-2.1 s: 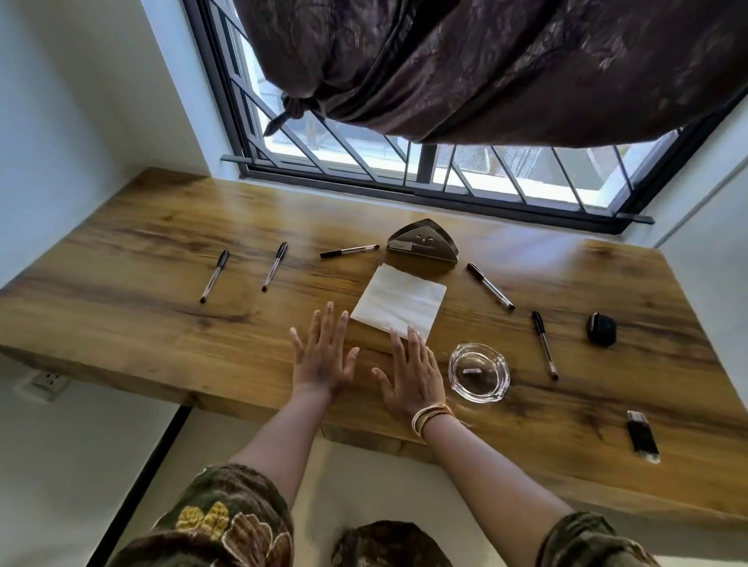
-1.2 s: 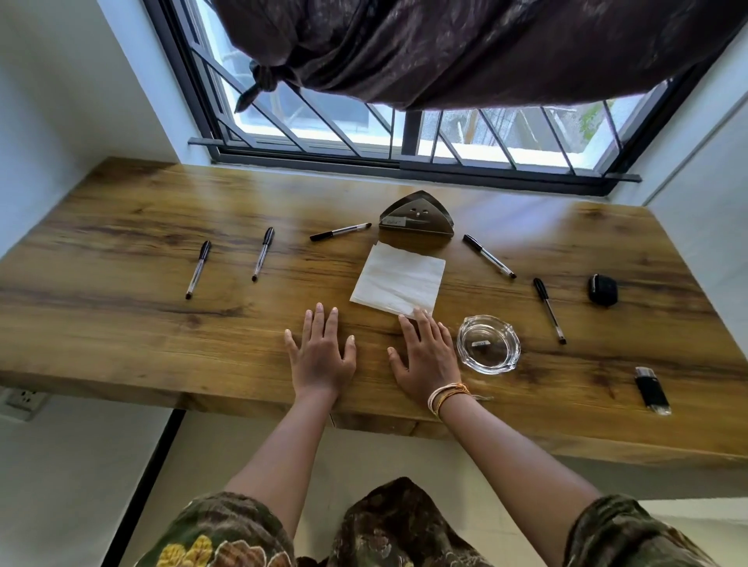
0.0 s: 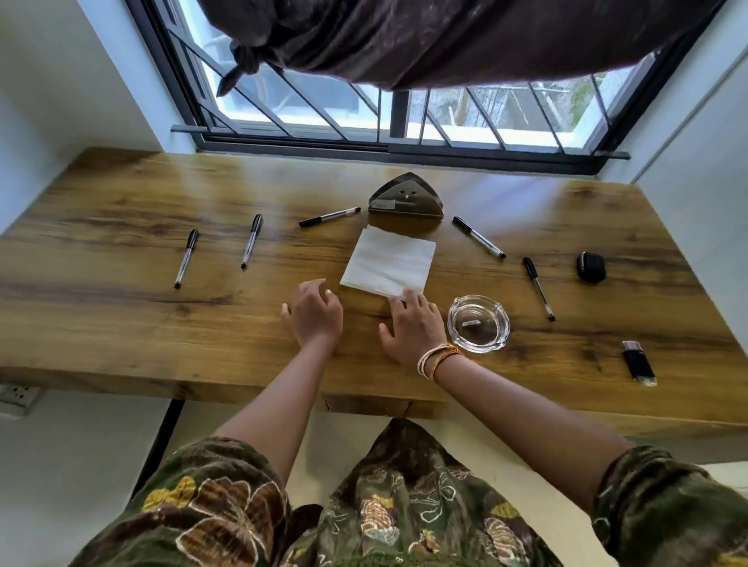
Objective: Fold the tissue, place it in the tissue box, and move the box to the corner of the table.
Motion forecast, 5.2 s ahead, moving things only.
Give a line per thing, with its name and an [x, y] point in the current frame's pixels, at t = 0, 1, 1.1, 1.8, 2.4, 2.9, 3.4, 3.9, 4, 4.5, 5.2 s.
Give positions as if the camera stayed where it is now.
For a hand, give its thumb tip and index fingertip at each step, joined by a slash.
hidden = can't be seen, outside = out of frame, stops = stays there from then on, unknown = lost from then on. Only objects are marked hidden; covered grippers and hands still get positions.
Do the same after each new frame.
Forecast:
white paper tissue: [389, 262] [387, 264] [388, 264] [386, 260] [381, 257] [365, 254] [371, 266] [372, 262] [370, 251] [379, 214] [415, 162]
left hand: [327, 289]/[325, 280] [359, 262]/[345, 255] [357, 259]/[346, 255] [352, 262]/[335, 238] [374, 275]/[354, 246] [342, 263]/[340, 244] [354, 268]/[355, 246] [351, 261]/[344, 237] [354, 247]/[336, 230] [365, 216]/[367, 208] [387, 155]/[389, 147]
right hand: [382, 321]/[393, 295] [397, 254]/[420, 240] [397, 252]/[420, 238] [406, 253]/[414, 255] [403, 244]/[405, 234] [367, 284]/[363, 263] [387, 261]/[390, 254] [377, 263]/[383, 262] [376, 253]/[381, 251] [386, 221]/[401, 209] [431, 168]/[439, 169]

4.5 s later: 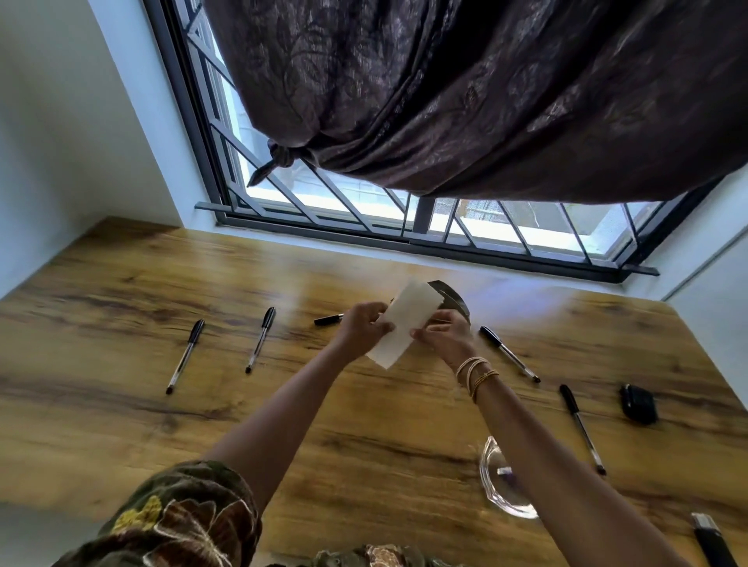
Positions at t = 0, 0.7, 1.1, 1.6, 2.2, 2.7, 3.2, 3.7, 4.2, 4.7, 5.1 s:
white paper tissue: [403, 323] [444, 272] [437, 282] [433, 293] [435, 297] [421, 286] [345, 296] [205, 278] [92, 239] [66, 225] [67, 228]
triangular metal tissue holder: [450, 300] [450, 300] [450, 300] [450, 300] [435, 302] [423, 298] [349, 307] [207, 289] [97, 247] [69, 231] [72, 234]
left hand: [389, 327]/[391, 316] [416, 262]/[419, 254] [409, 271]/[411, 264] [406, 287]/[408, 280] [415, 304]/[415, 291] [404, 298]/[399, 292] [333, 303]/[327, 304] [178, 287]/[174, 287] [69, 251]/[64, 260] [52, 236]/[47, 241] [58, 243]/[45, 243]
right hand: [411, 334]/[427, 320] [462, 280]/[470, 281] [458, 289]/[466, 292] [472, 310]/[473, 299] [460, 316]/[468, 305] [449, 310]/[457, 305] [381, 316]/[384, 316] [233, 293]/[241, 290] [138, 277]/[160, 259] [139, 277]/[148, 263] [139, 275]/[148, 260]

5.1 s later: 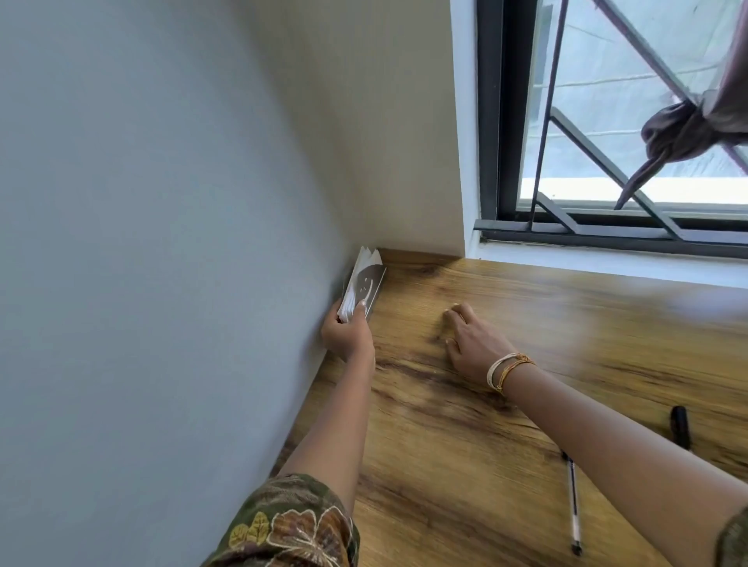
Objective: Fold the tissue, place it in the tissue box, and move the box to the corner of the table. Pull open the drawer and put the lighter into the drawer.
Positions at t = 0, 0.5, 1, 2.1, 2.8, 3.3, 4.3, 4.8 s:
left hand: [363, 303]/[349, 302] [394, 339]/[354, 321] [564, 456]/[547, 411] outside outside outside unknown
right hand: [447, 338]/[447, 314] [479, 356]/[473, 332] [680, 469]/[661, 434] outside outside outside unknown

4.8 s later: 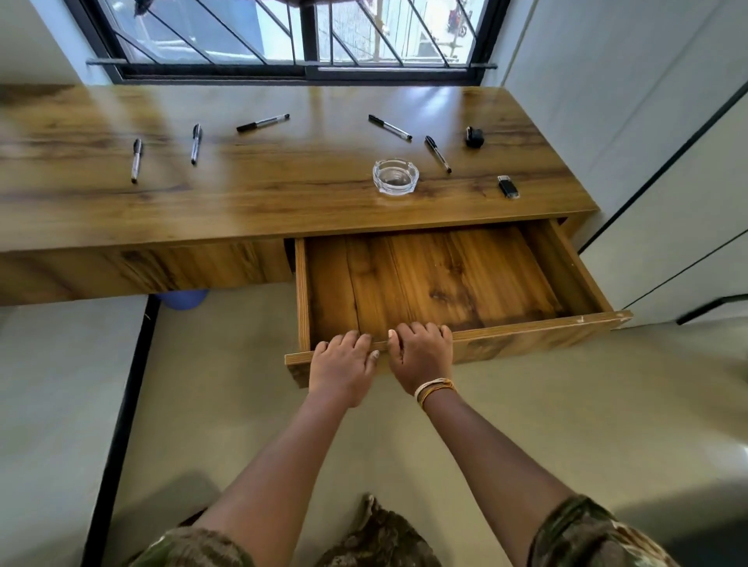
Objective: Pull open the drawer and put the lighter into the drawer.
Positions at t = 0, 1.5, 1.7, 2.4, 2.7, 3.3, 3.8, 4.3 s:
wooden drawer: [450, 290] [458, 344] stops
left hand: [376, 351]/[369, 337] [298, 337]/[288, 307] [273, 300]/[259, 271] [233, 194]/[229, 173] [233, 193]/[231, 172] [173, 147]/[178, 139] [157, 137]/[155, 126] [254, 129]/[258, 117]
right hand: [395, 335]/[404, 348] [338, 327]/[354, 313] [318, 298]/[333, 279] [263, 190]/[280, 178] [263, 185]/[278, 176] [218, 132]/[213, 126] [187, 118]/[209, 127] [311, 114]/[317, 121]

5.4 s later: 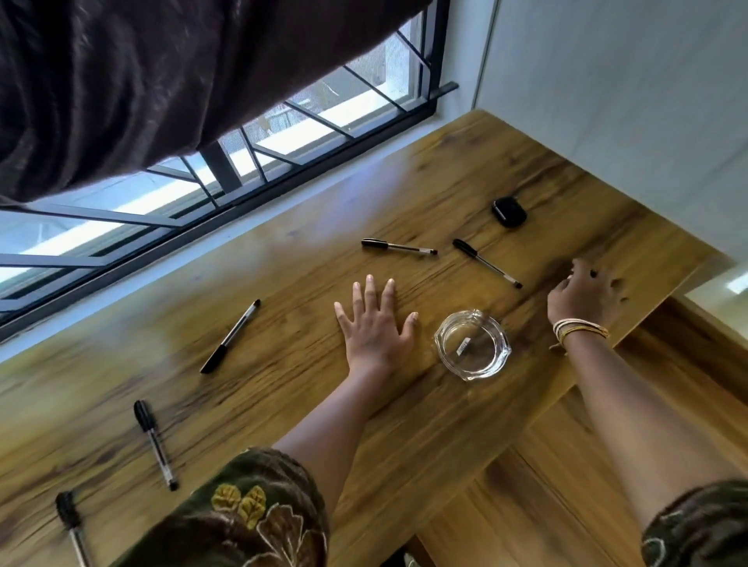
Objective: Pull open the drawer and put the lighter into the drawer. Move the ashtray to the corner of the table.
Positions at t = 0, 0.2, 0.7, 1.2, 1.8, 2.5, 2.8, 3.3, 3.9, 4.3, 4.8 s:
black lighter: hidden [566, 287] [576, 447] [465, 534] [453, 525] [460, 555] [460, 555] [460, 555] [460, 555] [460, 555] hidden
clear glass ashtray: [472, 345] [472, 345] [472, 345] [472, 345] [472, 345] [472, 345] [472, 345] [470, 339] [412, 362] [256, 439] outside
left hand: [414, 313]/[388, 280] [415, 316]/[392, 282] [412, 398]/[409, 371] [423, 485]/[414, 437] [423, 482]/[413, 437] [385, 492]/[374, 449] [315, 485]/[298, 449] [322, 474]/[300, 431] [327, 471]/[306, 427] [209, 467]/[210, 455] outside
right hand: [568, 284]/[577, 269] [557, 294]/[562, 279] [562, 432]/[583, 414] [467, 525]/[461, 513] [464, 511]/[472, 518] [437, 452]/[443, 467] [388, 422]/[391, 426] [474, 348]/[507, 327] [442, 389]/[433, 368] [269, 455]/[263, 426] outside

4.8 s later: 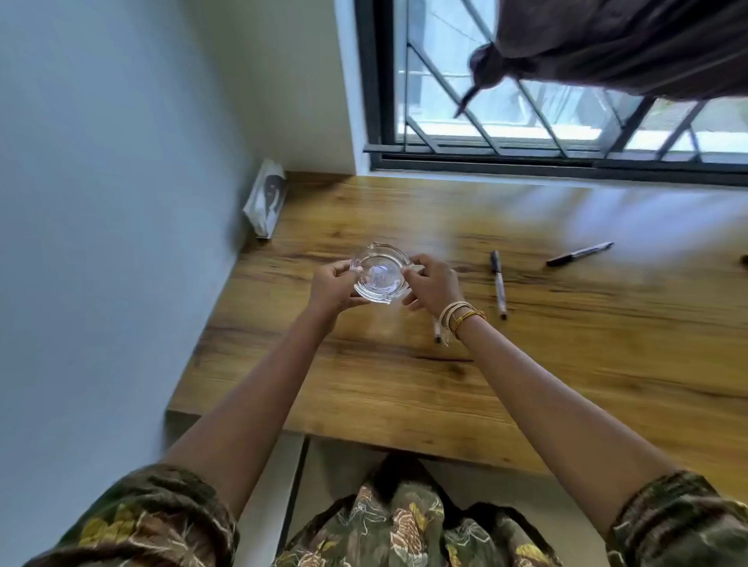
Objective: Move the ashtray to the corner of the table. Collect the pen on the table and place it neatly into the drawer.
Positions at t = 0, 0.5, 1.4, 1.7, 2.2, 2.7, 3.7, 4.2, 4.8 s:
clear glass ashtray: [381, 274] [263, 274] [246, 276] stops
black-capped clear pen: [437, 329] [437, 329] [437, 329] [437, 329] [437, 329] [422, 308] [462, 271] [476, 272] [476, 273]
black-capped clear pen: [499, 284] [499, 284] [499, 284] [499, 284] [499, 284] [499, 284] [486, 266] [481, 272] [481, 274]
black-capped clear pen: [580, 254] [580, 254] [580, 254] [580, 254] [580, 254] [580, 254] [580, 254] [580, 254] [544, 252]
left hand: [356, 275]/[361, 269] [247, 283]/[246, 283] [237, 287]/[236, 287] [231, 288]/[227, 283] [350, 284]/[361, 277] [383, 288]/[389, 285] [468, 261]/[467, 258] [486, 262]/[484, 260] [485, 262]/[483, 259]
right hand: [402, 269]/[399, 266] [310, 268]/[309, 263] [319, 278]/[311, 271] [328, 274]/[317, 270] [402, 260]/[403, 255] [411, 301]/[430, 303] [482, 276]/[489, 277] [515, 260]/[517, 259] [544, 251]/[542, 248]

